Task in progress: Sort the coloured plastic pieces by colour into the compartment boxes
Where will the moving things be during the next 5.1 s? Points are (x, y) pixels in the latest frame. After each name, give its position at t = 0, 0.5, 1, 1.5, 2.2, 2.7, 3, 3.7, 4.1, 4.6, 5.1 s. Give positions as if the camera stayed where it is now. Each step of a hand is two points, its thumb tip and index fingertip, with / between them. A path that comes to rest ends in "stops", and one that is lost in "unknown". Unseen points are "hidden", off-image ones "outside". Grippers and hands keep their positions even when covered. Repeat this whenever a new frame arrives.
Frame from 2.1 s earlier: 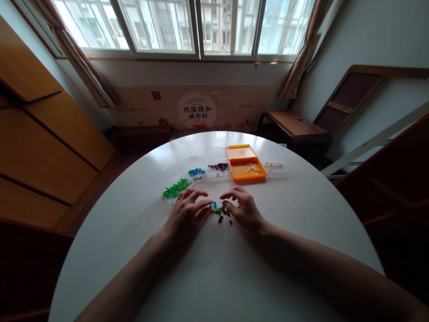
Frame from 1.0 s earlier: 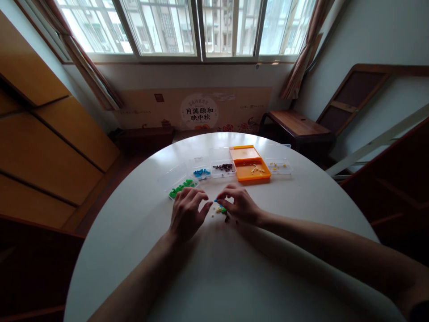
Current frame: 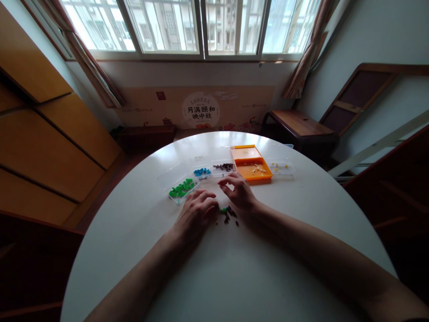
small blue plastic piece: (217, 202) (213, 199) (207, 172) hidden hidden hidden hidden hidden hidden hidden hidden
small blue plastic piece: (226, 209) (226, 209) (226, 209) hidden hidden hidden hidden (213, 201) (207, 170) hidden hidden
small pale yellow plastic piece: (215, 210) (215, 210) (215, 210) (215, 210) (215, 210) (215, 210) (215, 210) (215, 210) (215, 210) (213, 210) (216, 202)
left hand: (217, 208)/(219, 208) (210, 199)/(211, 201) (210, 202)/(208, 204) (215, 213)/(226, 206) (221, 212)/(228, 208) (216, 207)/(218, 209) (216, 202)/(217, 203) (212, 198)/(210, 201) (207, 197)/(207, 203) (211, 207)/(213, 208) (212, 204)/(214, 204)
right hand: (222, 185)/(218, 187) (215, 201)/(214, 202) (208, 172)/(205, 174) (224, 183)/(221, 184) (229, 186)/(227, 187) (230, 186)/(228, 188) (224, 193)/(222, 195) (215, 201)/(216, 202) (208, 170)/(207, 171) (223, 181)/(220, 182) (219, 203)/(215, 206)

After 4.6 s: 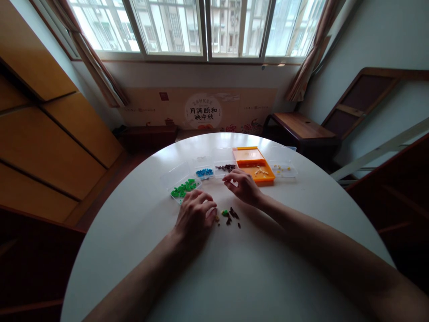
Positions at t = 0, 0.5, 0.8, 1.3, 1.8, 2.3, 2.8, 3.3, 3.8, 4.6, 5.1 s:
small pale yellow plastic piece: (216, 211) (220, 202) (220, 204) (236, 185) (257, 167) hidden hidden hidden hidden hidden hidden
small pale yellow plastic piece: (217, 219) (217, 219) (217, 219) (217, 219) (217, 219) (220, 214) (224, 209) (232, 195) (260, 167) hidden hidden
small pale yellow plastic piece: hidden hidden hidden hidden hidden (224, 218) (224, 218) (224, 218) (224, 218) (227, 213) (228, 210)
left hand: (214, 208)/(217, 209) (216, 204)/(217, 205) (216, 205)/(217, 206) (219, 206)/(218, 209) (214, 217)/(221, 217) (220, 214)/(221, 218) (221, 211)/(224, 211) (223, 211)/(222, 211) (216, 214)/(224, 215) (224, 210)/(225, 212) (226, 209)/(225, 211)
right hand: (226, 182)/(223, 183) (222, 204)/(219, 206) (223, 206)/(218, 208) (238, 186)/(236, 188) (258, 170)/(256, 169) (245, 184)/(241, 184) (225, 211)/(223, 211) (234, 195)/(233, 196) (263, 168)/(259, 166) (230, 212)/(229, 208) (230, 212)/(232, 213)

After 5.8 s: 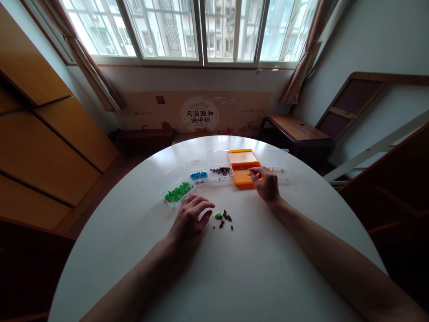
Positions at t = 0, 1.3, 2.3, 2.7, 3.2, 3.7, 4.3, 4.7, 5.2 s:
tiny pale yellow plastic piece: (214, 227) (214, 227) (214, 227) (214, 227) (214, 219) (213, 214) (249, 171) hidden hidden
small green plastic piece: (218, 216) (218, 216) (218, 216) (218, 216) (218, 216) (218, 216) (218, 216) (207, 206) (192, 194)
left hand: (211, 210)/(214, 209) (211, 213)/(214, 215) (219, 249)/(210, 231) (214, 240)/(210, 227) (213, 219)/(213, 222) (213, 215)/(212, 218) (213, 217)/(222, 211) (213, 216)/(218, 216) (192, 195)/(192, 194)
right hand: (252, 173)/(249, 171) (236, 183)/(234, 185) (245, 178)/(241, 180) (240, 183)/(237, 185) (227, 200)/(223, 201) (216, 217)/(214, 220) (252, 171)/(249, 169) (236, 186)/(233, 187) (220, 218)/(216, 214)

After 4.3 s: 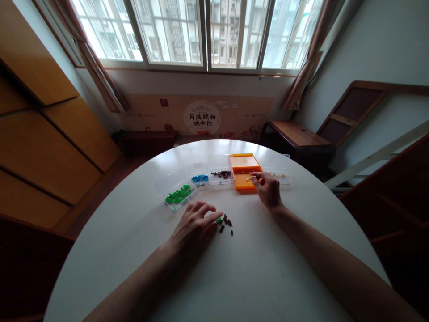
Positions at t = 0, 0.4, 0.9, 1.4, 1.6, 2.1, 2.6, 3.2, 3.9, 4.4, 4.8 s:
small green plastic piece: (219, 220) (208, 210) (195, 198) (185, 191) hidden hidden hidden hidden hidden hidden hidden
small green plastic piece: (221, 222) (221, 222) (221, 222) (218, 218) (217, 216) (214, 212) (188, 191) hidden hidden hidden hidden
small dark brown plastic piece: (225, 216) (225, 216) (225, 216) (225, 216) (225, 216) (225, 216) (225, 216) hidden hidden (207, 209) (222, 167)
left hand: (214, 222)/(224, 216) (214, 222)/(220, 221) (195, 199)/(194, 198) (184, 194)/(185, 191) (204, 210)/(205, 206) (208, 215)/(208, 217) (186, 194)/(187, 188) (220, 228)/(228, 223) (211, 218)/(213, 223) (207, 210)/(206, 212) (210, 215)/(209, 216)
right hand: (254, 177)/(252, 175) (238, 191)/(235, 192) (222, 223)/(217, 219) (220, 224)/(218, 227) (218, 220)/(217, 223) (218, 211)/(216, 213) (234, 211)/(223, 210) (228, 212)/(226, 214) (219, 191)/(216, 189) (208, 212)/(209, 213) (223, 171)/(221, 169)

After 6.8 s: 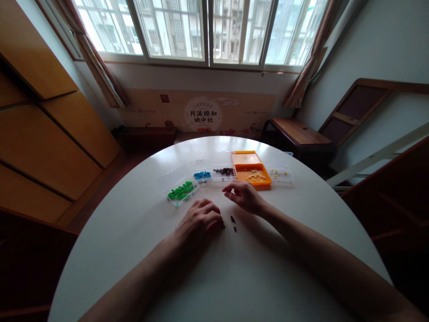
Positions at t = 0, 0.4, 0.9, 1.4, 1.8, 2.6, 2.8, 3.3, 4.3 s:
small dark brown plastic piece: hidden (218, 206) (216, 207) (228, 162) hidden hidden hidden hidden hidden
small dark brown plastic piece: (224, 225) (224, 225) (224, 225) (224, 225) (224, 225) (217, 204) (217, 205) (226, 176) hidden
left hand: (221, 222)/(222, 225) (213, 207)/(215, 207) (214, 206)/(213, 209) (219, 221)/(219, 220) (218, 224)/(223, 225) (214, 205)/(215, 207) (216, 205)/(215, 207) (214, 206)/(215, 208) (221, 218)/(225, 219)
right hand: (226, 194)/(223, 194) (218, 210)/(217, 212) (217, 209)/(215, 210) (230, 165)/(227, 164) (230, 182)/(227, 182) (222, 207)/(220, 206) (218, 207)/(218, 208) (226, 178)/(226, 179) (232, 192)/(230, 193)

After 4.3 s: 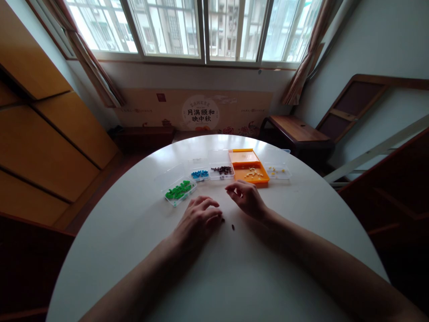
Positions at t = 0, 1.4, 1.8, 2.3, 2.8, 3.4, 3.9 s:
small dark brown plastic piece: (223, 219) (222, 219) (222, 219) (221, 214) (220, 209) (216, 210) (216, 209)
left hand: (217, 217)/(222, 217) (216, 210)/(210, 212) (219, 218)/(221, 215) (220, 223)/(226, 222) (216, 213)/(219, 214) (217, 209)/(214, 212) (214, 208)/(213, 212)
right hand: (229, 191)/(226, 192) (219, 205)/(217, 208) (226, 167)/(222, 164) (228, 195)/(225, 195) (224, 209)/(220, 210) (218, 211)/(215, 213) (217, 211)/(214, 211)

